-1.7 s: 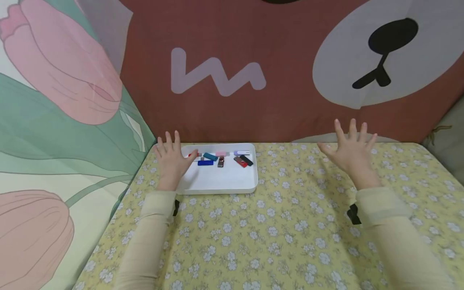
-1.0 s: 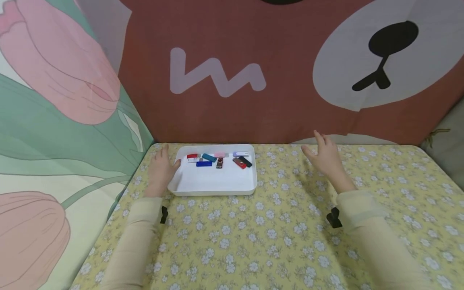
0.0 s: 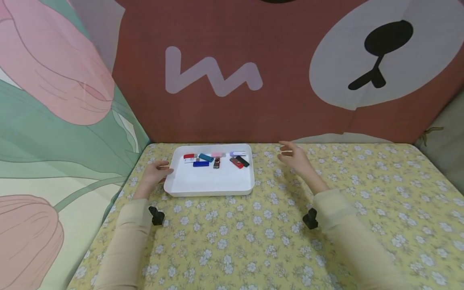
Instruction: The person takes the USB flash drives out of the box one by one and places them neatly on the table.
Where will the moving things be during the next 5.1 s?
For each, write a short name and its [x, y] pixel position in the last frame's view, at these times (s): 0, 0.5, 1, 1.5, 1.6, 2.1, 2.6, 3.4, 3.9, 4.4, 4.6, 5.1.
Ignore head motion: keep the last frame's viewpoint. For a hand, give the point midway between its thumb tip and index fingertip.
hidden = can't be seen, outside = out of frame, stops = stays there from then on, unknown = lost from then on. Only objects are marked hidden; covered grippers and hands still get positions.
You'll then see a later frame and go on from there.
white plastic tray: [210, 170] [210, 170] [210, 170] [211, 170] [211, 170] [214, 169] [219, 172] stops
red USB drive with metal swivel: [236, 163] [236, 163] [236, 163] [236, 163] [236, 163] [239, 163] [243, 164] [243, 167] [241, 169] [241, 164] [242, 161] [245, 156]
left hand: [172, 166] [173, 168] [172, 167] [173, 168] [173, 168] [175, 167] [179, 170] [184, 169] stops
right hand: [281, 148] [269, 152] [255, 154] [243, 157] [242, 157] [242, 159] [247, 161] [244, 168] [247, 171] [245, 166] [246, 161] [248, 156]

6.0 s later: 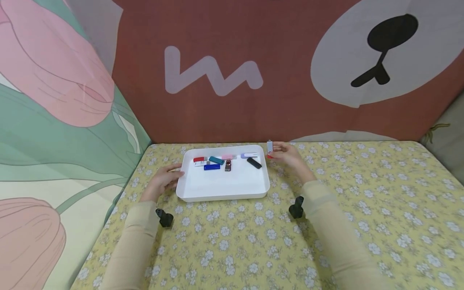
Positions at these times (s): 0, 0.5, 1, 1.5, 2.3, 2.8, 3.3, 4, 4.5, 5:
red USB drive with metal swivel: [270, 149] [282, 152] [288, 158] [287, 160] stops
right hand: [273, 148] [285, 149] [290, 154] [290, 156] [289, 157] [292, 159] [295, 156] [272, 147] [254, 154] [251, 159]

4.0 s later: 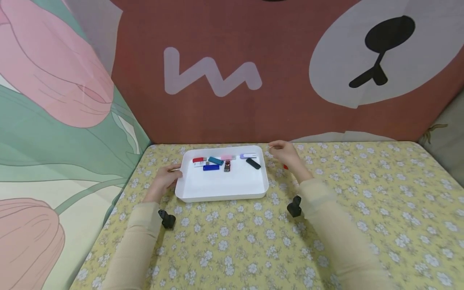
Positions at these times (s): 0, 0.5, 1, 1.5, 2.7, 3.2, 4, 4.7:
black USB drive: [253, 163] [253, 163] [252, 166] [250, 165] [250, 173] [248, 173] [246, 162] [257, 154]
right hand: [271, 147] [253, 154] [250, 159] [250, 162] [248, 171] [247, 173] [247, 159] [259, 151]

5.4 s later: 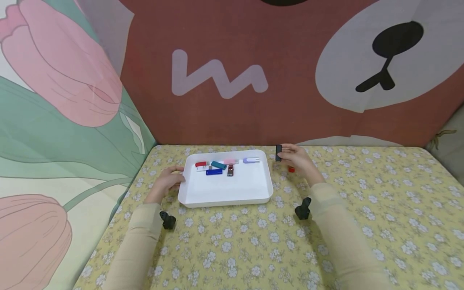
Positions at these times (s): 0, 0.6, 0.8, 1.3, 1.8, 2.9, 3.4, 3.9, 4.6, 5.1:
black USB drive: [278, 153] [292, 155] [297, 158] [301, 161] [302, 163] stops
right hand: [282, 149] [296, 151] [301, 153] [305, 156] [306, 158] [307, 162] [307, 162] [308, 160] [303, 152] [280, 150]

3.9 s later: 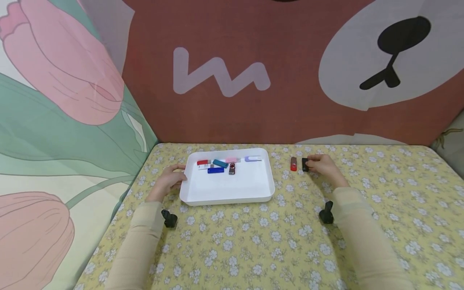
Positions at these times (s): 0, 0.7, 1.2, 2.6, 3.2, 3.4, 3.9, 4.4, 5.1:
lavender and white USB drive: [253, 159] [253, 159] [253, 159] [251, 161] [251, 162] [251, 162] [251, 162] [249, 167] [248, 169]
right hand: [310, 159] [306, 151] [282, 149] [254, 160] [254, 162] [254, 163] [255, 164] [254, 166] [252, 170]

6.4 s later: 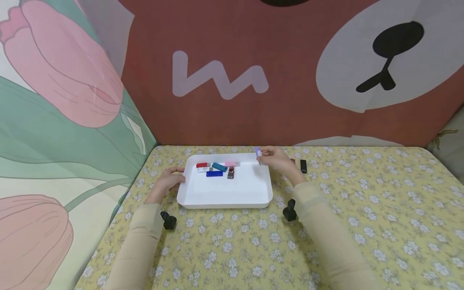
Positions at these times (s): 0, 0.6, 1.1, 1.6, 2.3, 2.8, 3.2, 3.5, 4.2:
lavender and white USB drive: [259, 156] [274, 156] [290, 156] [300, 157] [311, 160] [314, 163] stops
right hand: [261, 154] [276, 153] [293, 151] [303, 152] [313, 154] [317, 158] stops

